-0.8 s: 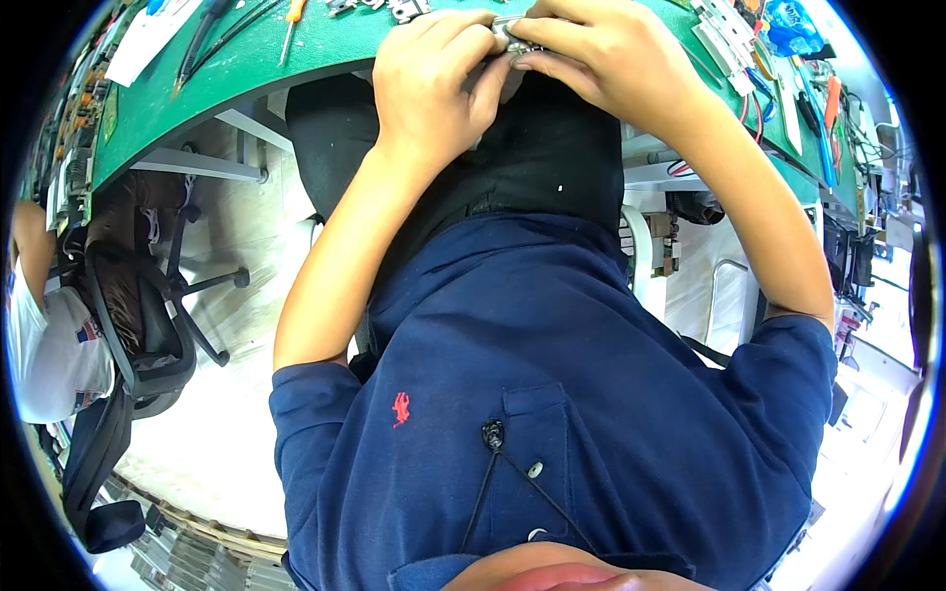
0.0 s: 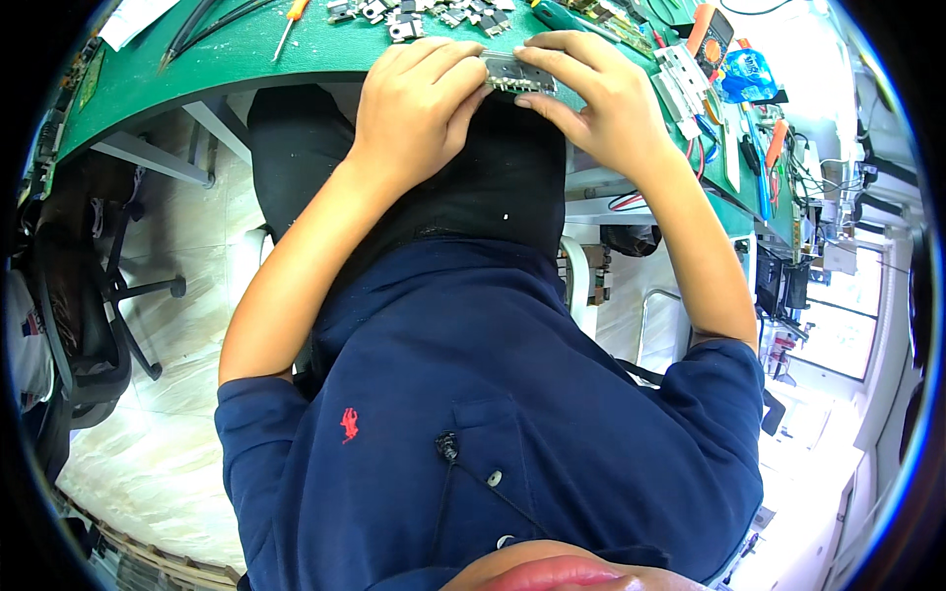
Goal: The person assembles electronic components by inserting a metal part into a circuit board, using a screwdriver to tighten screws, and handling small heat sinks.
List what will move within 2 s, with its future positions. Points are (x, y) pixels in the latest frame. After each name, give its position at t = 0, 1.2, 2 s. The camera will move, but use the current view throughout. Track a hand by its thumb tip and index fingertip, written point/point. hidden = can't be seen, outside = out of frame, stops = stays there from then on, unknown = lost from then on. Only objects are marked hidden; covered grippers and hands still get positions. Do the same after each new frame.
small circuit board with finned heat sink: (514, 74) (504, 85) (500, 86)
left hand: (482, 85)/(477, 72) (496, 99)/(517, 52) (491, 99)/(517, 64)
right hand: (525, 97)/(521, 56) (522, 87)/(522, 73) (510, 89)/(523, 82)

